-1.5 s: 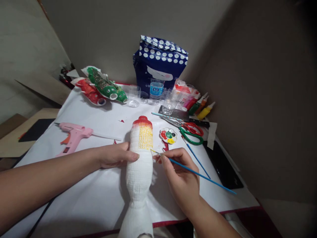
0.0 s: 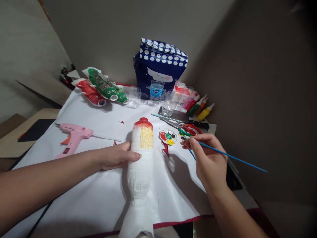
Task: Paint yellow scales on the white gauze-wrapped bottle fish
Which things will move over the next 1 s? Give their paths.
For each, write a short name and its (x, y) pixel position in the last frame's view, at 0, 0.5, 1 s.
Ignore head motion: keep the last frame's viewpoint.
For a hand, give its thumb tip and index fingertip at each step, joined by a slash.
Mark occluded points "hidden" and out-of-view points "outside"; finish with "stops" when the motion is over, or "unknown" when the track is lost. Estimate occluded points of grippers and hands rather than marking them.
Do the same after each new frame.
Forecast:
white gauze-wrapped bottle fish: (141, 170) (140, 173) (150, 172)
thin blue paintbrush: (224, 154) (161, 198) (164, 189)
left hand: (142, 159)/(153, 153) (144, 155)/(151, 145) (152, 162)/(150, 166)
right hand: (190, 137)/(192, 139) (148, 184)/(155, 167) (150, 183)/(164, 175)

